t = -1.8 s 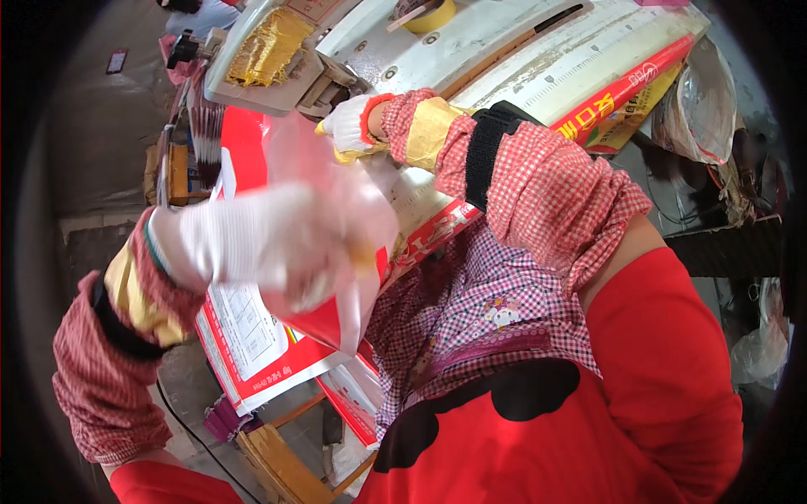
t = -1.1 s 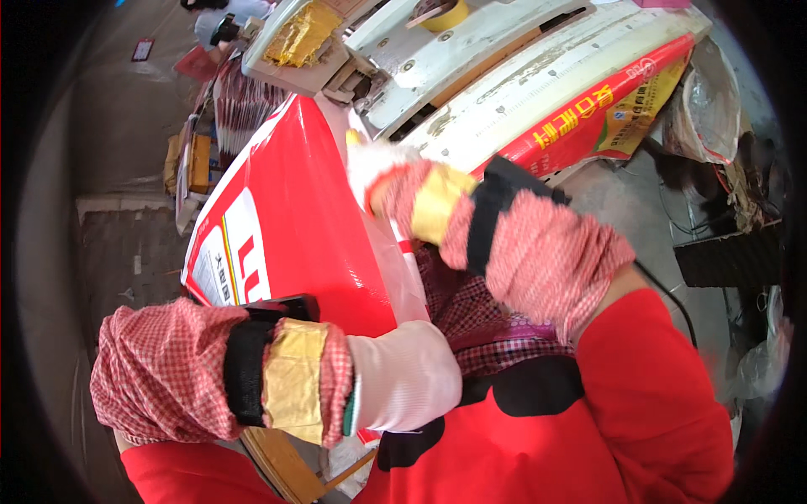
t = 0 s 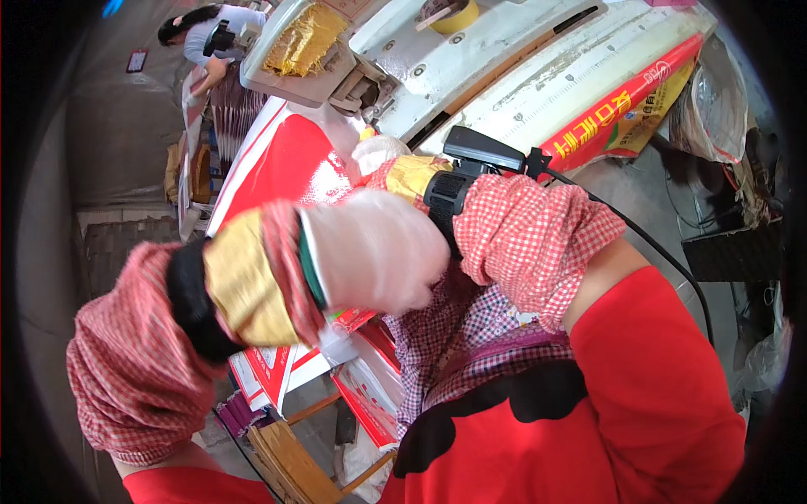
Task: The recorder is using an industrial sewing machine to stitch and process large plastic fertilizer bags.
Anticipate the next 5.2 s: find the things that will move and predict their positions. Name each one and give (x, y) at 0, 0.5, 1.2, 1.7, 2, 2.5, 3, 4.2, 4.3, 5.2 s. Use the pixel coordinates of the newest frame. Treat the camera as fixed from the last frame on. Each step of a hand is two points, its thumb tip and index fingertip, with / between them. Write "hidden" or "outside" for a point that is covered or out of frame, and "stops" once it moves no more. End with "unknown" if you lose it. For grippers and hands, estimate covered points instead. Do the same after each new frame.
white and red LUXI fertilizer bag: (284, 170) (283, 204) (266, 169) (250, 157) (263, 204) (263, 224) (259, 224) (260, 217) (260, 218) (244, 202)
left hand: (386, 298)/(381, 284) (399, 343)/(394, 329) (390, 279)/(387, 265) (321, 242)/(321, 235) (445, 344)/(434, 336) (365, 272)/(363, 254) (356, 226)/(352, 218) (347, 162)/(356, 165) (348, 162)/(361, 167) (387, 209)/(379, 196)
right hand: (382, 146)/(393, 158) (387, 140)/(389, 143) (352, 154)/(354, 145) (367, 174)/(374, 171) (397, 224)/(413, 206) (419, 254)/(417, 258) (375, 216)/(356, 198) (394, 221)/(413, 200) (383, 220)/(405, 208) (391, 185)/(399, 190)

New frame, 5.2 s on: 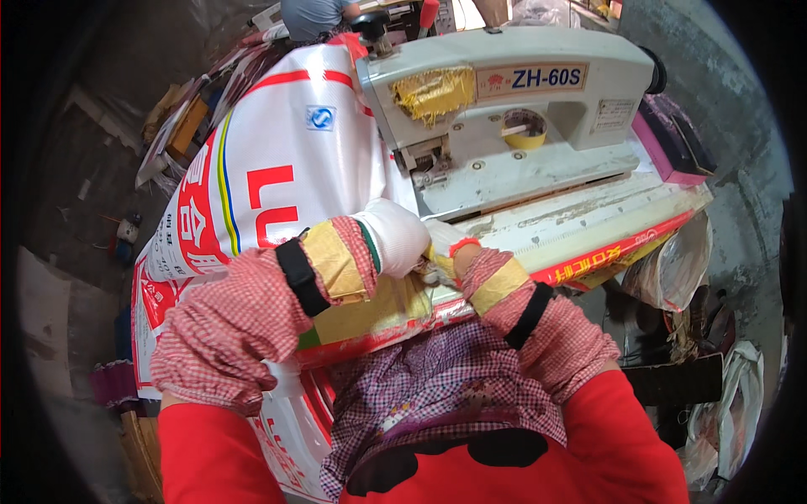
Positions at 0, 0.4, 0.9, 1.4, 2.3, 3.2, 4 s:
white and red LUXI fertilizer bag: (258, 189) (250, 181) (239, 210) (250, 273) (253, 384) (294, 456) (289, 447)
left hand: (399, 269)/(393, 254) (346, 211)/(349, 202) (139, 370)/(132, 344) (271, 427)/(281, 407) (254, 462)/(265, 452) outside (340, 498)/(340, 500)
right hand: (403, 248)/(405, 255) (387, 248)/(395, 210) (304, 327)/(297, 316) (347, 391)/(335, 380) (347, 290)/(338, 274) (308, 380)/(315, 380) (329, 408)/(334, 405)

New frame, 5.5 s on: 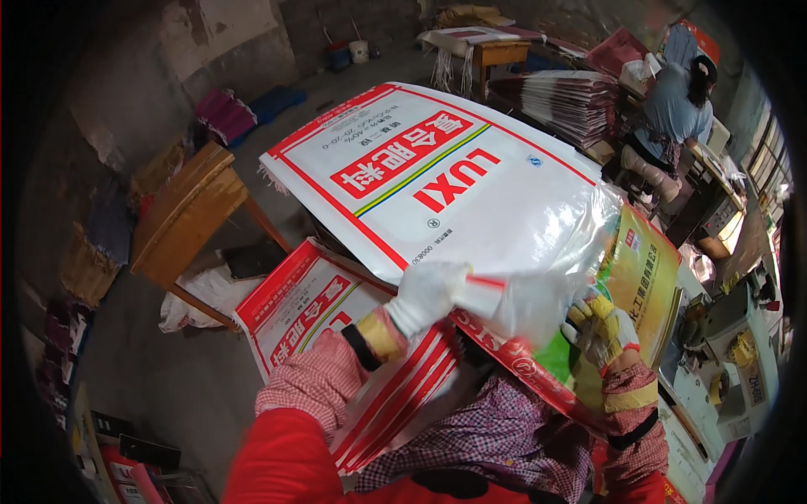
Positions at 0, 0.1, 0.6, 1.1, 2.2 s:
white and red LUXI fertilizer bag: (448, 183) (445, 181) (440, 194) (432, 203) (452, 183)
left hand: (460, 285)/(462, 275) (455, 260)/(454, 253) (450, 299)/(455, 288) (408, 306)/(421, 303) (403, 297)/(407, 288)
right hand: (596, 297)/(590, 294) (594, 300)/(585, 298) (563, 269)/(539, 272) (610, 289)/(567, 300) (502, 241)/(495, 247)

